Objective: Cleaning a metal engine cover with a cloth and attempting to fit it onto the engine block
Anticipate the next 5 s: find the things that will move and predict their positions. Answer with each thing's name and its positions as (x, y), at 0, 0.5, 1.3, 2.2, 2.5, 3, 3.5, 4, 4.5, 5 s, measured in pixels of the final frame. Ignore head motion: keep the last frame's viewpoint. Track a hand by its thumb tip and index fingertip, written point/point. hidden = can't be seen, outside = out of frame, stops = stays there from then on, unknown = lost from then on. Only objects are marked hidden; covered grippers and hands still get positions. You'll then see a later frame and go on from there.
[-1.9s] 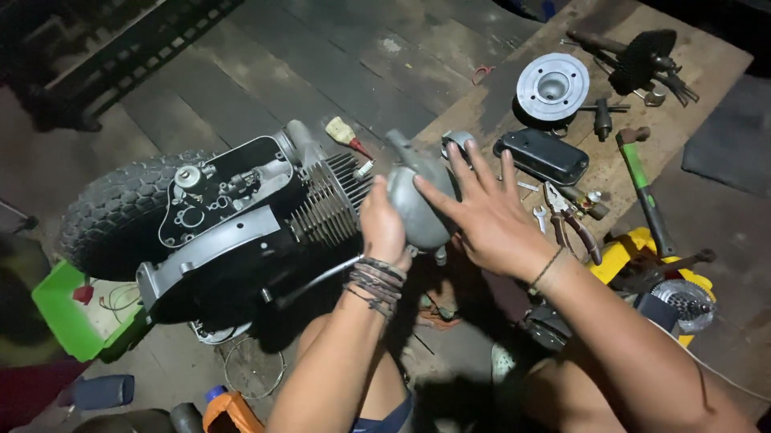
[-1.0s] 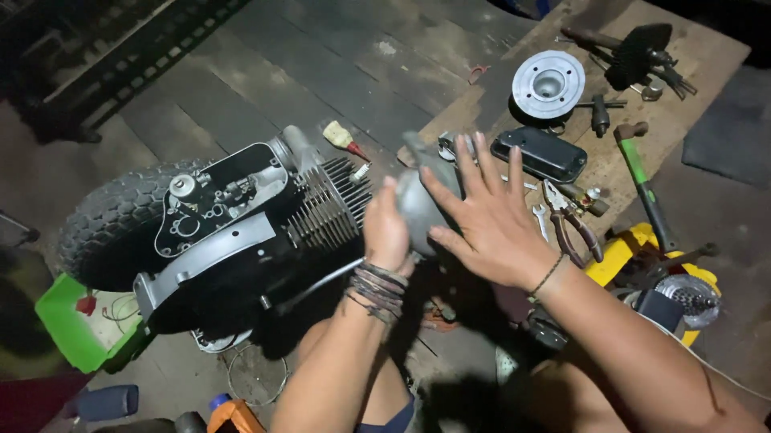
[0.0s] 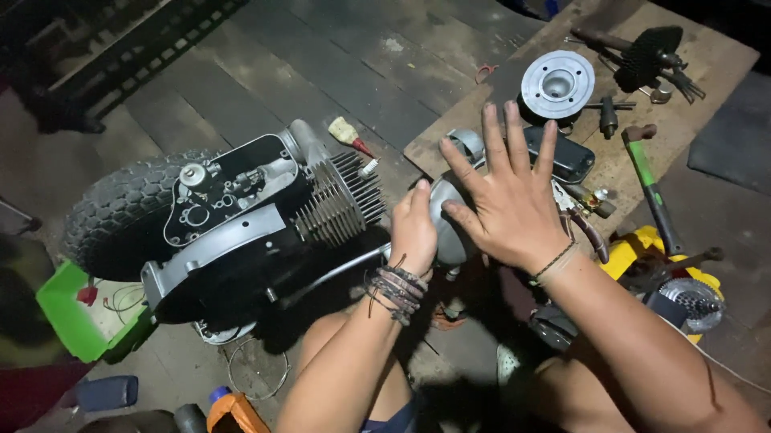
round silver metal engine cover: (451, 221) (447, 212) (435, 207) (411, 175) (398, 179) (409, 177) (409, 172) (396, 176) (388, 182) (383, 203)
dirty orange cloth: (448, 313) (448, 313) (448, 313) (448, 313) (448, 313) (415, 274) (417, 282) (343, 330) (407, 272) (411, 311)
left hand: (422, 187)/(441, 198) (406, 179)/(428, 194) (402, 173)/(421, 194) (362, 157)/(383, 159) (355, 159)/(382, 164) (368, 161)/(392, 161) (370, 155)/(390, 151) (352, 159)/(377, 161) (336, 164)/(358, 163) (327, 175)/(360, 183)
right hand: (440, 201)/(445, 135) (472, 194)/(455, 149) (456, 211)/(448, 149) (469, 170)/(463, 135) (450, 248)/(468, 241) (466, 258)/(476, 262) (450, 227)/(455, 242) (455, 187)/(464, 190) (461, 179)/(454, 151) (435, 232)/(410, 190)

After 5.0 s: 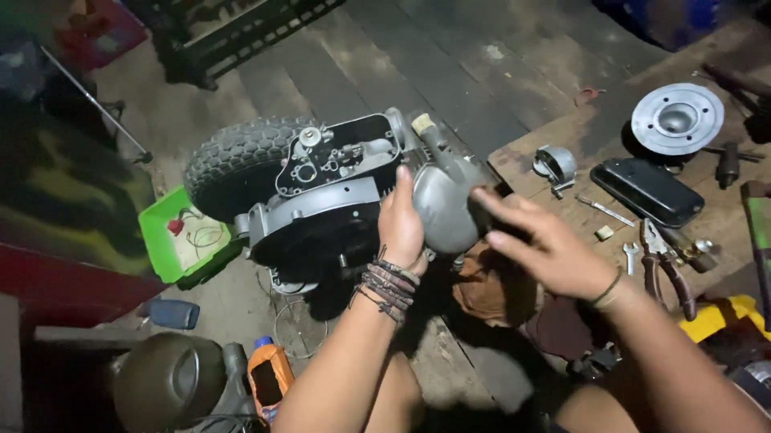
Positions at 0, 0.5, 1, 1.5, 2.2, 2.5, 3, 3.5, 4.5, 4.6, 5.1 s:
round silver metal engine cover: (448, 204) (463, 209) (470, 222) (474, 227) (477, 229) (472, 212) (473, 209) (469, 222) (480, 223) (475, 219) (469, 210)
dirty orange cloth: hidden hidden (580, 141) (595, 150) (576, 160) (592, 158) (563, 203) (560, 191) (562, 192) hidden (589, 164)
left hand: (403, 167)/(429, 182) (433, 182)/(454, 210) (437, 189)/(457, 213) (450, 196)/(468, 227) (456, 195)/(473, 227) (447, 189)/(470, 219) (438, 186)/(467, 224) (432, 181)/(471, 215) (448, 189)/(473, 215) (438, 182)/(465, 205) (430, 171)/(454, 191)
right hand: (494, 241)/(479, 197) (505, 258)/(477, 215) (499, 254)/(474, 206) (499, 246)/(475, 192) (498, 239)/(477, 191) (498, 247)/(477, 203) (488, 252)/(464, 208) (493, 240)/(463, 203) (508, 237)/(476, 190) (515, 246)/(480, 200) (513, 244)/(482, 200)

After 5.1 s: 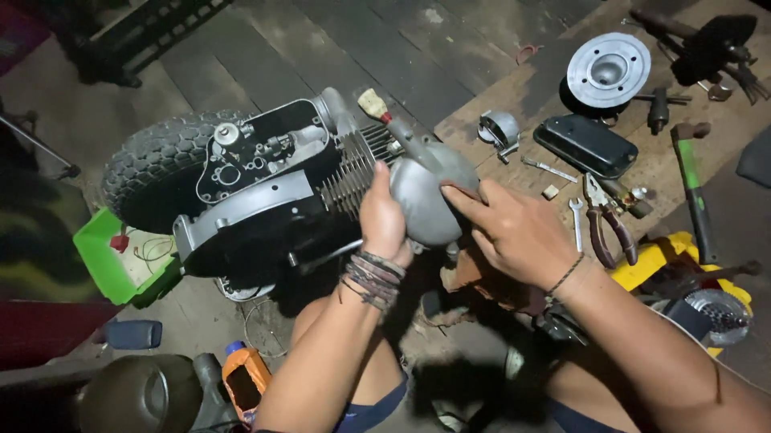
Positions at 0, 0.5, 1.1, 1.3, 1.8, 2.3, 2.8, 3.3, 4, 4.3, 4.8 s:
dirty orange cloth: (484, 277) (478, 283) (466, 296) (443, 289) (483, 272) (478, 289) (473, 292) (474, 291) (472, 288) (475, 281) (481, 307)
left hand: (387, 158)/(415, 175) (397, 176)/(424, 192) (407, 183)/(438, 200) (395, 172)/(426, 187) (368, 157)/(396, 165) (397, 173)/(426, 190) (394, 165)/(422, 181) (395, 168)/(425, 185) stops
right hand: (480, 227)/(444, 184) (473, 217)/(455, 162) (473, 226)/(471, 169) (452, 266)/(443, 203) (489, 216)/(481, 168) (474, 227)/(464, 171) (472, 233)/(450, 187) (474, 228)/(455, 188) (474, 227)/(458, 188) (481, 223)/(456, 175) (470, 263)/(435, 200)

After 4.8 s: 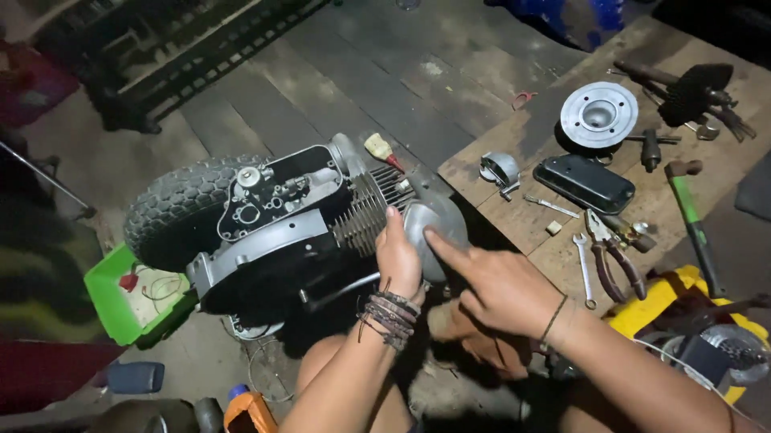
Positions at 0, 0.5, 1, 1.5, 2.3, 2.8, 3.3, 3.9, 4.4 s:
round silver metal engine cover: (434, 230) (441, 237) (438, 237) (437, 234) (453, 244) (446, 244) (442, 232) (446, 237) (444, 242)
dirty orange cloth: (482, 337) (474, 330) (471, 315) (475, 318) (494, 313) (485, 313) (475, 328) (473, 330) (470, 333)
left hand: (392, 207)/(422, 223) (404, 210)/(447, 230) (382, 207)/(437, 212) (404, 201)/(430, 223) (424, 215)/(444, 243) (415, 209)/(429, 232) (403, 209)/(431, 224) (412, 214)/(442, 236) (419, 216)/(442, 240)
right hand: (470, 293)/(434, 234) (468, 276)/(448, 209) (468, 265)/(440, 206) (478, 267)/(457, 200) (493, 263)/(468, 209) (487, 262)/(462, 198) (467, 293)/(460, 218) (467, 283)/(472, 208) (466, 275)/(468, 207)

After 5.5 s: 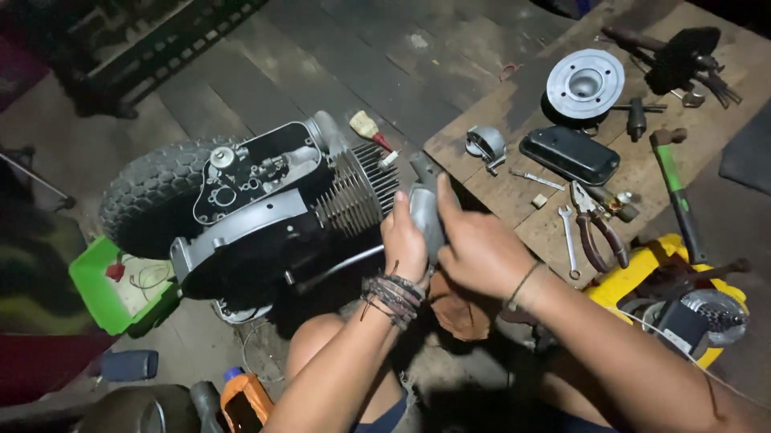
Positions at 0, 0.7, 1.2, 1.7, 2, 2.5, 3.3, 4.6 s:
round silver metal engine cover: (426, 214) (424, 219) (427, 222) (437, 231) (431, 223) (432, 227) (435, 226) (430, 245)
dirty orange cloth: (461, 309) (465, 303) (473, 293) (469, 294) (474, 297) (482, 301) (481, 288) (488, 283)
right hand: (450, 251)/(444, 179) (460, 257)/(428, 188) (467, 243)/(428, 190) (469, 245)/(427, 190) (465, 250)/(429, 189) (462, 244)/(432, 179) (476, 220)/(428, 184) (477, 236)/(432, 185)

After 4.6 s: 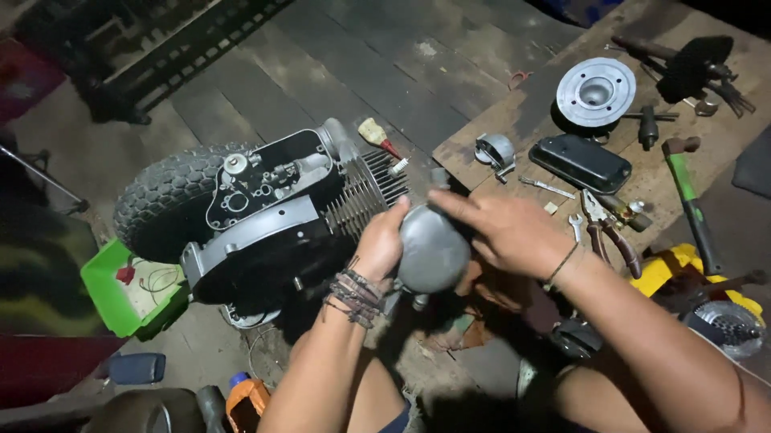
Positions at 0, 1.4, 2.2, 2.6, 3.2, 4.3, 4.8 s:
round silver metal engine cover: (432, 248) (424, 253) (439, 235) (422, 214) (436, 230) (457, 220) (454, 220)
dirty orange cloth: (492, 286) (495, 286) (484, 306) (484, 313) (479, 315) (481, 290) (480, 292)
left hand: (410, 198)/(423, 224) (403, 202)/(410, 224) (413, 201)/(426, 237) (383, 187)/(406, 209) (412, 214)/(437, 237) (451, 216)/(449, 240) (450, 212)/(445, 236)
right hand: (480, 238)/(434, 188) (484, 246)/(433, 204) (486, 253)/(453, 192) (461, 268)/(435, 203) (451, 259)/(459, 192) (475, 222)/(467, 200) (475, 227)/(466, 194)

